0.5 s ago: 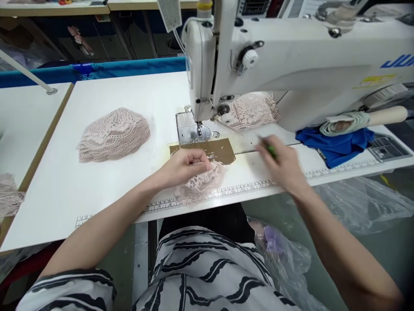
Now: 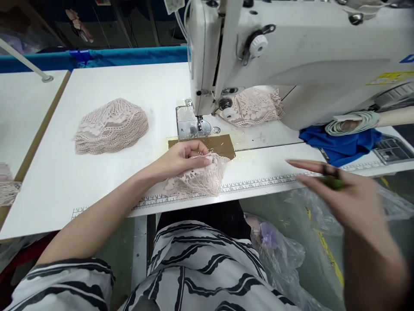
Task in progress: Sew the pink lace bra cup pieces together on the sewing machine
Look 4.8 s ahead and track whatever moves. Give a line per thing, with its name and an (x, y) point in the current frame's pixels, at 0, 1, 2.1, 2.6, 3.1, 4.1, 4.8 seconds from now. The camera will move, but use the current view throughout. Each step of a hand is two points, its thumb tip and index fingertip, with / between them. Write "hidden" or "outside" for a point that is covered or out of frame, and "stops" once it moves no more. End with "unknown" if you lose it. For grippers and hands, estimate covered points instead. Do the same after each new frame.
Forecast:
pink lace bra cup piece: (202, 177) (203, 173) (202, 171) (209, 173) (208, 175) (212, 173) (206, 179)
green and black thread snips: (332, 180) (242, 156) (245, 154) (248, 150) (239, 149) (249, 149) (232, 159)
left hand: (214, 165)/(207, 160) (210, 165)/(209, 159) (205, 150)/(195, 157) (209, 154)/(199, 160) (216, 161)/(203, 163) (206, 157)/(204, 153) (203, 158)/(206, 163)
right hand: (293, 177)/(294, 165) (223, 158)/(231, 162) (228, 154)/(233, 162) (231, 152)/(239, 160) (222, 154)/(226, 158) (224, 156)/(230, 154) (209, 162)/(212, 162)

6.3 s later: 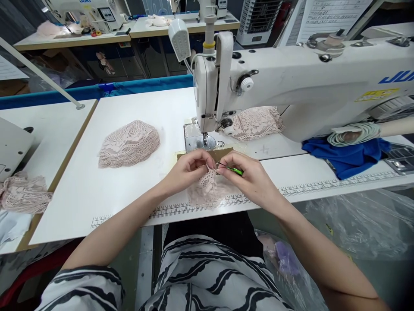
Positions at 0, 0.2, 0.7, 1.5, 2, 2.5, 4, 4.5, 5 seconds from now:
pink lace bra cup piece: (207, 187) (202, 186) (203, 182) (197, 188) (203, 191) (194, 189) (199, 182) (200, 171) (200, 171)
green and black thread snips: (234, 169) (233, 170) (234, 157) (226, 159) (222, 169) (228, 156) (318, 176) (240, 164) (234, 165)
left hand: (209, 168)/(212, 166) (216, 169)/(216, 166) (219, 178)/(205, 178) (211, 181)/(212, 187) (213, 198)/(204, 196) (213, 181)/(215, 185) (215, 161)/(220, 163) (204, 144)/(198, 156) (203, 143)/(197, 155)
right hand: (218, 168)/(221, 171) (220, 168)/(222, 171) (219, 162)/(222, 164) (212, 172)/(220, 174) (211, 172)/(215, 174) (214, 161)/(217, 162) (281, 185)/(284, 168) (221, 168)/(227, 171) (216, 171)/(230, 179)

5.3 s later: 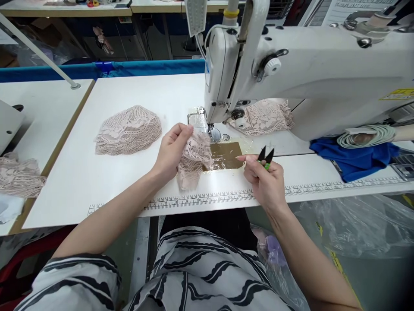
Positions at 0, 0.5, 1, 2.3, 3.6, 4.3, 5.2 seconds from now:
pink lace bra cup piece: (194, 158) (206, 171) (208, 170) (208, 165) (233, 173) (225, 190) (223, 188)
green and black thread snips: (266, 160) (243, 159) (252, 159) (355, 188) (321, 171) (257, 160) (337, 198)
left hand: (201, 127)/(195, 139) (222, 150)/(216, 154) (225, 156)/(221, 156) (215, 147)/(215, 144) (223, 158)/(219, 160) (233, 170)/(226, 171) (228, 171)/(221, 178)
right hand: (245, 158)/(243, 167) (219, 155)/(221, 151) (229, 153)/(229, 154) (339, 185)/(347, 174) (287, 163)/(284, 167) (234, 162)/(231, 170) (314, 186)/(312, 175)

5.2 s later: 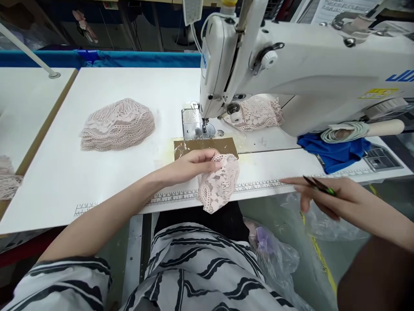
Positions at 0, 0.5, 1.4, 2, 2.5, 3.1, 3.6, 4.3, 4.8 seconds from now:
green and black thread snips: (322, 187) (250, 159) (252, 172) (251, 172) (262, 183) (260, 173) (255, 173) (270, 185) (250, 178)
left hand: (224, 165)/(217, 173) (224, 163)/(218, 169) (215, 163)/(220, 166) (216, 165)/(222, 169) (214, 162)/(220, 167) (212, 160)/(220, 163) (214, 162)/(221, 165) (216, 164)/(217, 167) (220, 164)/(218, 169)
right hand: (303, 177)/(300, 167) (225, 160)/(225, 157) (234, 165)/(231, 164) (231, 166)/(228, 166) (243, 186)/(248, 191) (238, 165)/(235, 165) (236, 168)/(237, 172) (247, 178)/(241, 166) (235, 170)/(231, 171)

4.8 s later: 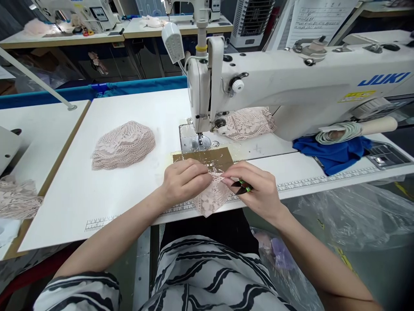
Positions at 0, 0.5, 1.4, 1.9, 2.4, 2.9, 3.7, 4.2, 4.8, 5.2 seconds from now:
pink lace bra cup piece: (212, 194) (219, 194) (217, 195) (214, 197) (215, 199) (253, 222) (226, 178) (222, 171) (221, 166) (223, 166)
green and black thread snips: (243, 186) (300, 176) (269, 158) (276, 158) stops
left hand: (212, 174)/(210, 179) (213, 177)/(213, 181) (213, 177)/(211, 182) (215, 181)/(214, 182) (216, 179)/(218, 179) (219, 184)/(213, 188) (207, 168)/(210, 160) (202, 159)/(208, 152) stops
right hand: (226, 178)/(222, 180) (292, 172)/(279, 174) (266, 160)/(258, 153) (231, 177)/(224, 180) (230, 186)/(228, 193) (224, 168)/(222, 175) (215, 151)/(209, 153) (208, 150)/(205, 142) stops

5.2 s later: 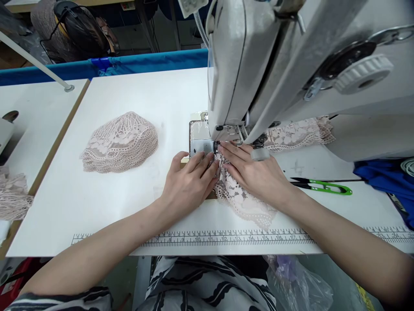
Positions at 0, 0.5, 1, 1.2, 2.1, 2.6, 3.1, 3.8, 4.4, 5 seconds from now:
pink lace bra cup piece: (242, 190) (241, 188) (238, 182) (238, 173) (229, 164) (227, 164) (227, 162) (227, 157) stops
left hand: (215, 174)/(221, 163) (215, 172)/(221, 161) (215, 172)/(222, 161) (214, 170)/(223, 164) (214, 168)/(216, 171) (210, 177)/(221, 169) (210, 176)/(222, 170) (214, 168)/(221, 157) (215, 177)/(220, 169) (215, 173)/(220, 165)
right hand: (225, 163)/(219, 149) (225, 161)/(218, 149) (220, 183)/(224, 169) (230, 172)/(227, 173) (233, 168)/(227, 166) (235, 174)/(222, 170) (236, 172)/(221, 170) (234, 160)/(220, 155) (230, 171)/(218, 167) (230, 167)/(219, 163)

